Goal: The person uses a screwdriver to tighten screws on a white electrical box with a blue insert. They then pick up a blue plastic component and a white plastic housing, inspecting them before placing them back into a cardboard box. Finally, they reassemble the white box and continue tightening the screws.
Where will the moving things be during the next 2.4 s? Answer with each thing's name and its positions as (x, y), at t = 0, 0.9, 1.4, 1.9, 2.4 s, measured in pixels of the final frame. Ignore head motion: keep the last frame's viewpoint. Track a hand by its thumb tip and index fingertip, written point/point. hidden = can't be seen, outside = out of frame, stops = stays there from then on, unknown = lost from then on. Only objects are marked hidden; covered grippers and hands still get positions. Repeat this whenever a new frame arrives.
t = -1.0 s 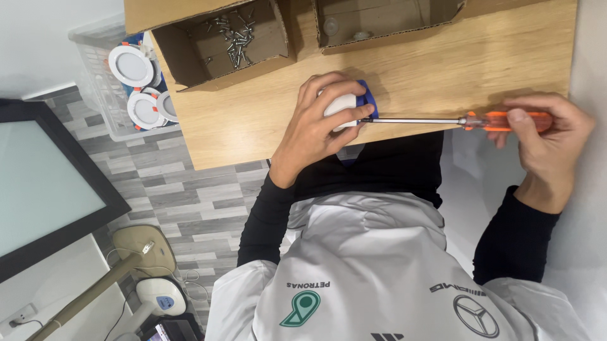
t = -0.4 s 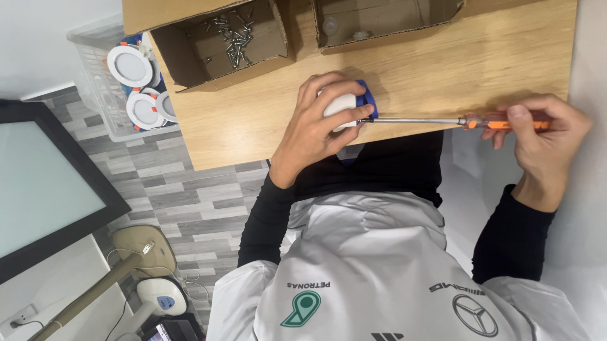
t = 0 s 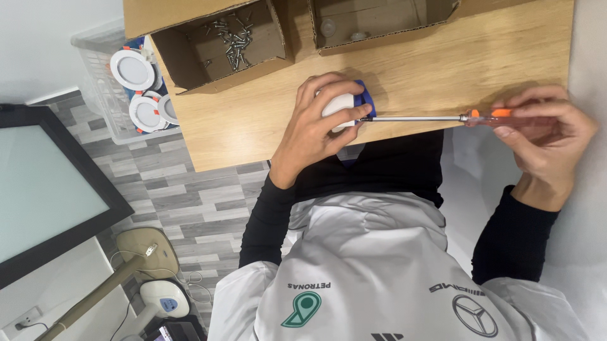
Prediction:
orange-handled screwdriver: (465, 118) (464, 122) (464, 121) (469, 121) (485, 121)
left hand: (364, 120)/(369, 110) (358, 124)/(366, 116) (355, 121)/(363, 117) stops
right hand: (494, 127)/(517, 114) (515, 113)/(502, 105) (496, 130)/(512, 122) (499, 135)/(521, 151) (513, 134)/(541, 159)

